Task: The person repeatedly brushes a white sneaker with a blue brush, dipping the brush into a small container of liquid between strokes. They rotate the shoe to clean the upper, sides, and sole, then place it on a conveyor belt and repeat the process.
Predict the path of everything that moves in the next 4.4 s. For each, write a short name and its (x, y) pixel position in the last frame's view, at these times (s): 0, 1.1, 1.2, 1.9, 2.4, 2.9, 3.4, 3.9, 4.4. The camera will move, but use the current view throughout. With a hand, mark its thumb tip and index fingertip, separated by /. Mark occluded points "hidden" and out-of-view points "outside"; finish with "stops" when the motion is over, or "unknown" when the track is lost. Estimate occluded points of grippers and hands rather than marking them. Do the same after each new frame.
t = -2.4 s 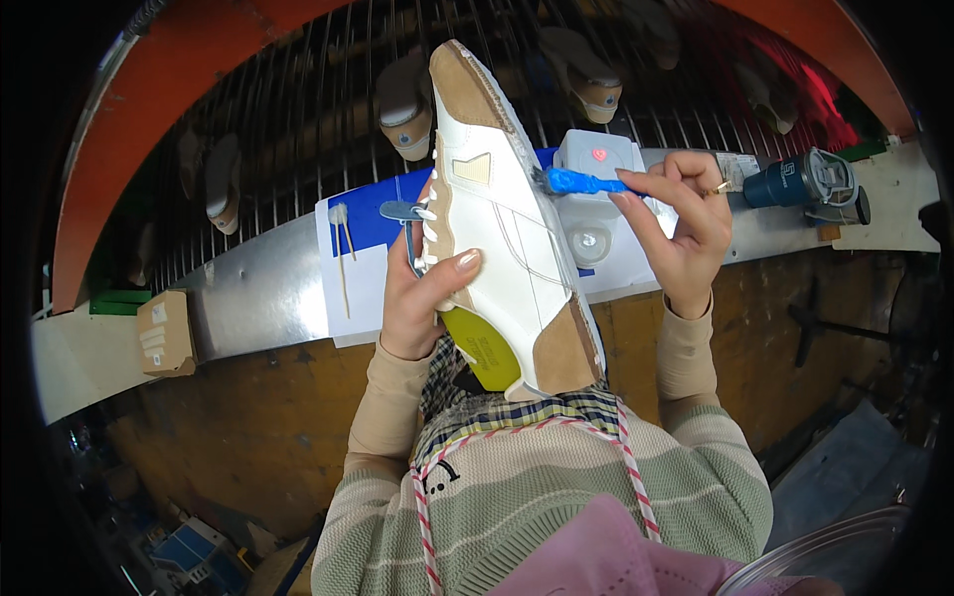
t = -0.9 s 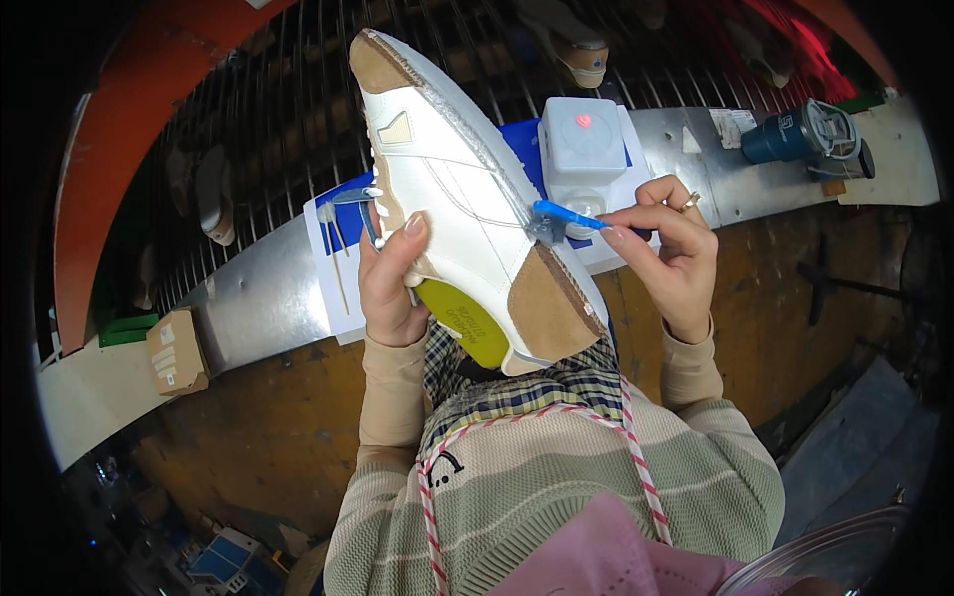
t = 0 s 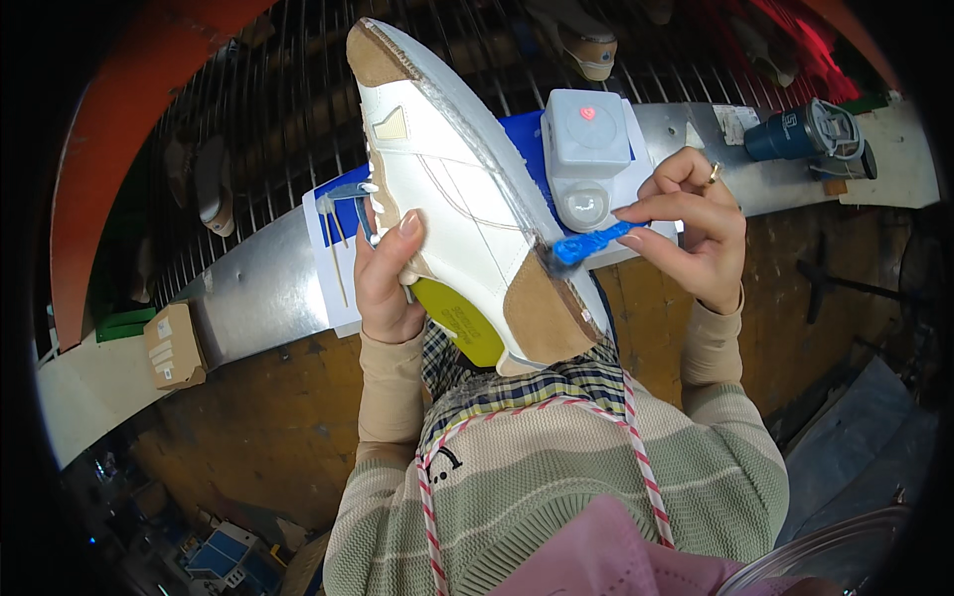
blue brush: (595, 241) (562, 198) (573, 212) (541, 254) (457, 271) (390, 317) (406, 207) (420, 197) (372, 186)
white and tan sneaker: (465, 209) (471, 224) (470, 223) (459, 261) (444, 283) (455, 322) (402, 246) (412, 244) (389, 250)
left hand: (401, 221)/(413, 173) (397, 209)/(420, 174) (402, 210)/(415, 170) (393, 223)/(437, 200) (420, 246)/(476, 231) (457, 318)/(496, 324) (379, 211)/(418, 207) (388, 218)/(416, 230) (421, 241)/(456, 242)
right hand: (622, 238)/(622, 208) (599, 206)/(605, 180) (604, 216)/(609, 188) (573, 237)/(568, 196) (501, 261)/(451, 200) (428, 307)/(376, 269) (456, 216)/(456, 187) (465, 202)/(469, 177) (415, 161)/(392, 122)

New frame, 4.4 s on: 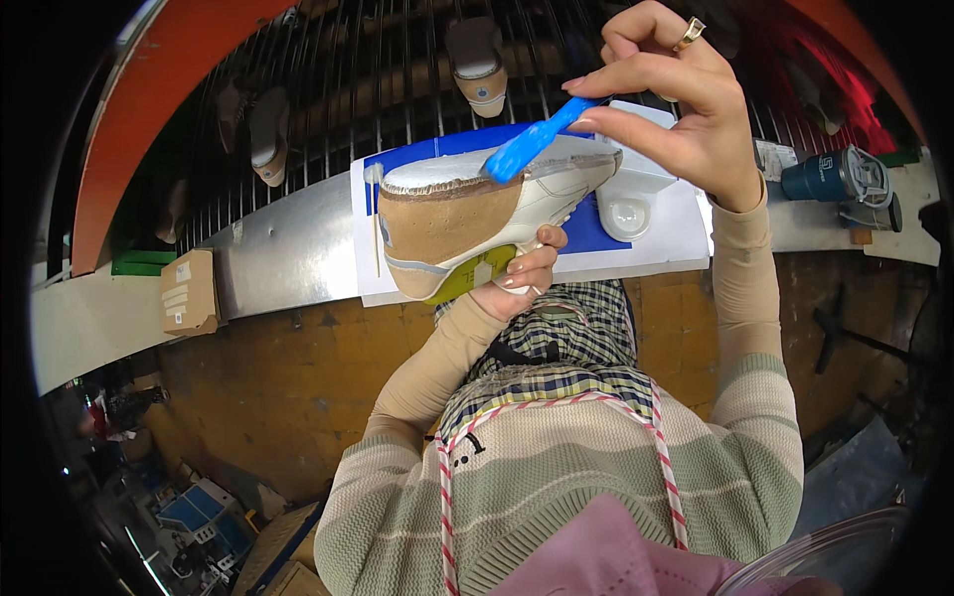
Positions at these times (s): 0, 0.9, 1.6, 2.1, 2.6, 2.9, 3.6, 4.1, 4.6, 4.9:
blue brush: (543, 136) (673, 83) (672, 104) (666, 103) (644, 91) (629, 104) (633, 110) (612, 115) (631, 116) (537, 201)
white and tan sneaker: (484, 213) (491, 138) (563, 70) hidden hidden hidden hidden hidden hidden hidden
white and tan sneaker: (475, 66) (475, 66) (475, 66) (475, 66) (474, 68) (426, 88) (364, 175) (380, 208) (409, 190) (373, 209)
left hand: (515, 211)/(554, 217) (508, 136)/(547, 133) (543, 81)/(571, 77) (567, 7)/outside (493, 64)/(474, 52) (393, 93)/(417, 80) (328, 199)/(380, 125) (323, 227)/(395, 156) (343, 216)/(428, 149) (318, 217)/(371, 130)
right hand: (586, 126)/(581, 88) (663, 95)/(664, 87) (661, 110)/(664, 103) (658, 111)/(662, 104) (649, 110)/(653, 99) (642, 113)/(640, 107) (642, 119)/(643, 112) (596, 126)/(624, 110) (621, 119)/(644, 110) (505, 225)/(483, 218)

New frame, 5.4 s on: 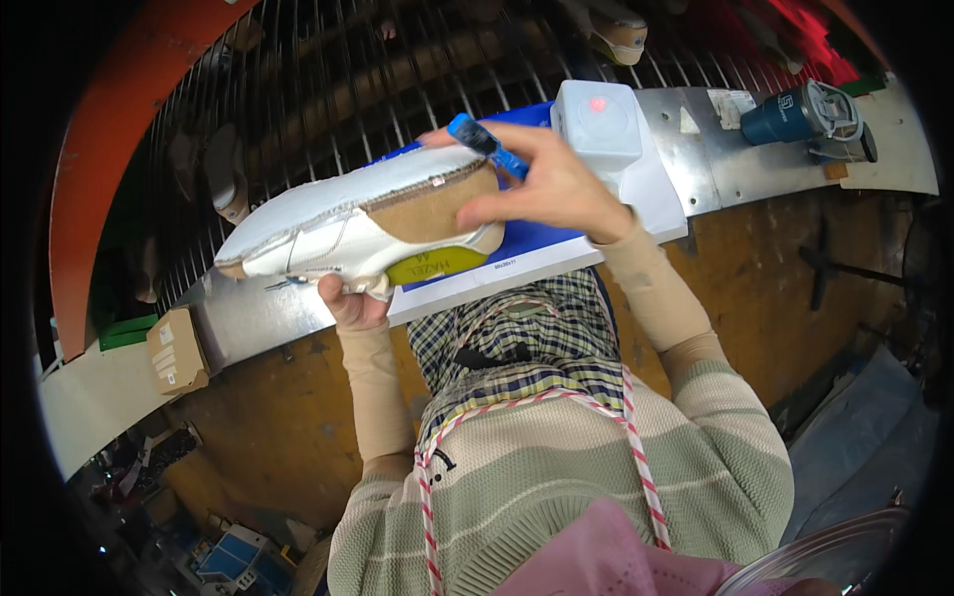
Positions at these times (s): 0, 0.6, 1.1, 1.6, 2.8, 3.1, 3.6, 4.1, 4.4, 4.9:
blue brush: (489, 148) (627, 203) (624, 222) (523, 14) (529, 8) (530, 37) (502, 39) (511, 112) (506, 59) (527, 133)
white and tan sneaker: (362, 223) (300, 205) (321, 256) (433, 198) (406, 188) (409, 191) (406, 182) (402, 172) (412, 184) (398, 180)
left hand: (317, 292)/(327, 223) (278, 306)/(284, 212) (256, 267)/(264, 188) (435, 219)/(425, 205) (419, 226)/(436, 228) (421, 224)/(434, 225) (418, 195)/(417, 179) (409, 183)/(404, 147) (419, 196)/(421, 168) (415, 190)/(402, 161)
right hand: (475, 222)/(449, 141) (639, 212)/(642, 206) (634, 218)/(627, 227) (537, 52)/(537, 29) (554, 36)/(559, 15) (558, 58)/(563, 25) (528, 90)/(526, 70) (531, 138)/(537, 116) (538, 83)/(548, 53) (559, 140)/(558, 111)

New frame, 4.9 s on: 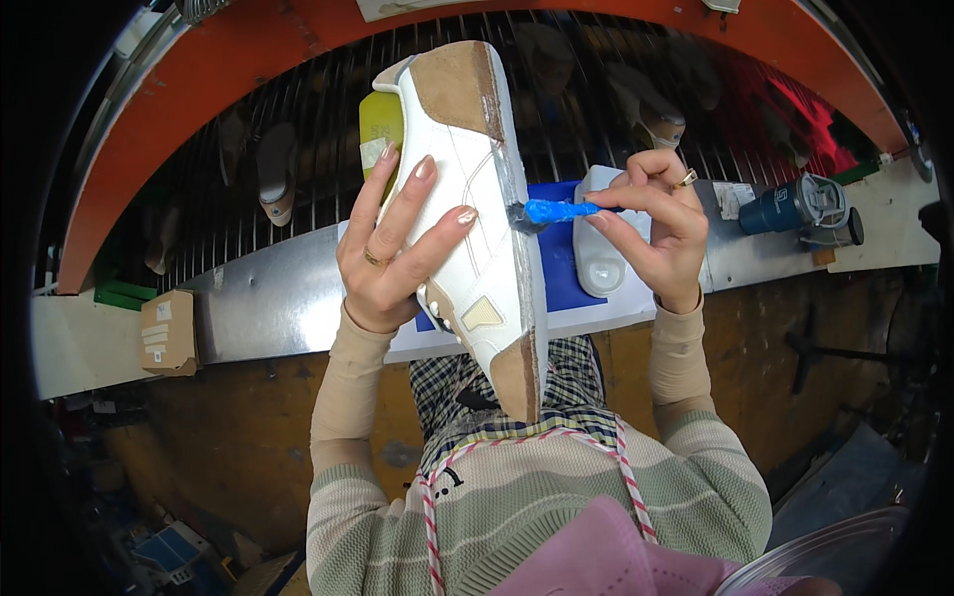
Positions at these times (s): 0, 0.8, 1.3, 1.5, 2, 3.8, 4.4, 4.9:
blue brush: (566, 210) (561, 225) (569, 214) (569, 245) (576, 278) (571, 222) (582, 274) (589, 273)
white and tan sneaker: (470, 226) (473, 219) (470, 223) (466, 219) (467, 221) (480, 213) (475, 220) (493, 264)
left hand: (467, 239)/(474, 212) (475, 225)/(471, 192) (471, 231)/(474, 198) (469, 227)/(470, 191) (465, 219)/(466, 179) (461, 201)/(472, 154) (448, 211)/(463, 155) (475, 285)/(481, 210)
right hand: (589, 219)/(594, 196) (575, 247)/(576, 229) (593, 228)/(600, 209) (593, 253)/(597, 233) (600, 289)/(600, 263) (595, 244)/(602, 223) (603, 280)/(608, 252) (602, 273)/(609, 240)

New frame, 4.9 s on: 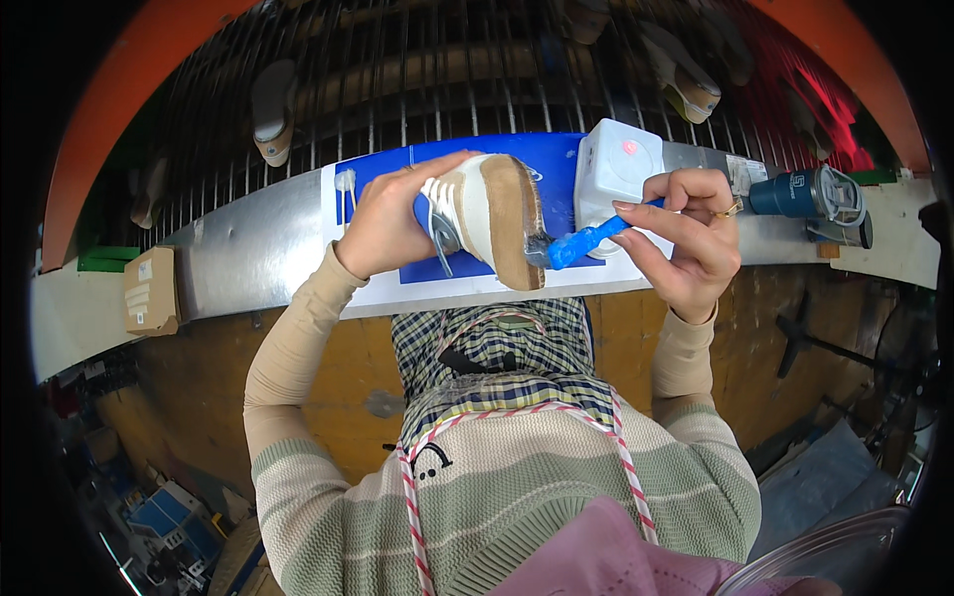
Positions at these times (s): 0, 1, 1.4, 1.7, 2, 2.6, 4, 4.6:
blue brush: (593, 237) (642, 236) (627, 246) (620, 238) (602, 179) (606, 129) (588, 121) (600, 139)
white and tan sneaker: (484, 216) (414, 184) (395, 183) (404, 189) (488, 210) (509, 210) stops
left hand: (463, 238)/(475, 156) (408, 247)/(408, 185) (423, 239)/(342, 167) (394, 203)/(365, 153) (467, 235)/(454, 150) (495, 288)/(472, 163) (491, 234)/(467, 133) (495, 235)/(455, 134)
right hand: (607, 238)/(620, 202) (649, 242)/(657, 237) (635, 254)/(641, 250) (630, 247)/(625, 251) (609, 212)/(605, 204) (622, 156)/(635, 136) (597, 160)/(601, 141) (614, 164)/(630, 142)

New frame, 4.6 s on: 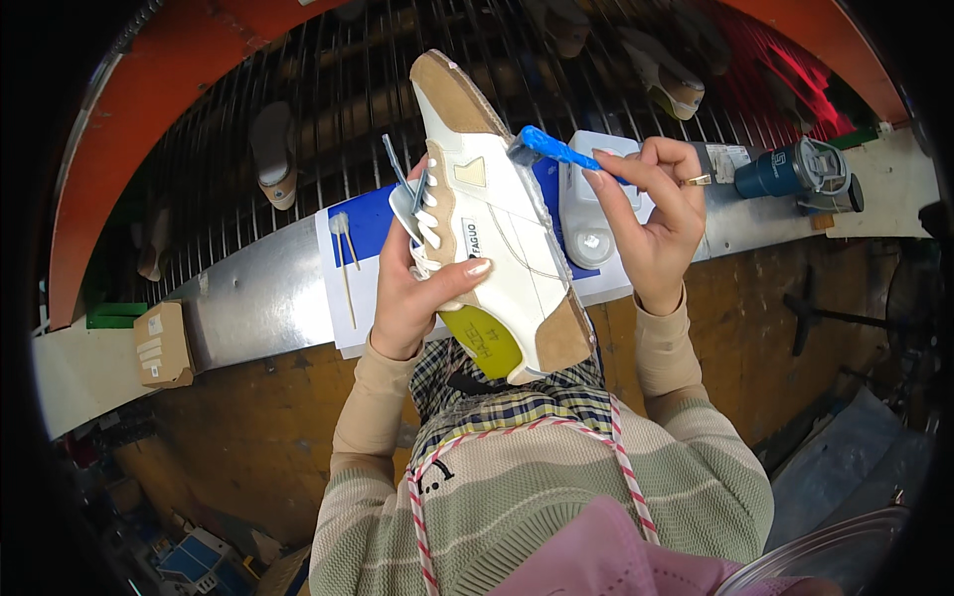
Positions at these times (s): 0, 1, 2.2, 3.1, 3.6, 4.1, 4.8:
blue brush: (569, 156) (585, 235) (615, 231) (604, 258) (576, 246) (550, 207) (587, 247)
white and tan sneaker: (495, 231) (482, 229) (448, 242) (477, 242) (468, 245) (476, 256) (489, 272)
left hand: (483, 263)/(434, 170) (443, 232)/(434, 181) (368, 239)/(406, 197) (428, 214)/(443, 186) (416, 215)/(431, 188) (420, 232)/(432, 200) (422, 230)/(463, 214)
right hand: (587, 178)/(598, 154) (605, 255)/(610, 231) (634, 247)/(642, 236) (612, 267)/(604, 266) (601, 260)/(603, 239) (582, 219)/(582, 194) (607, 246)/(609, 215)

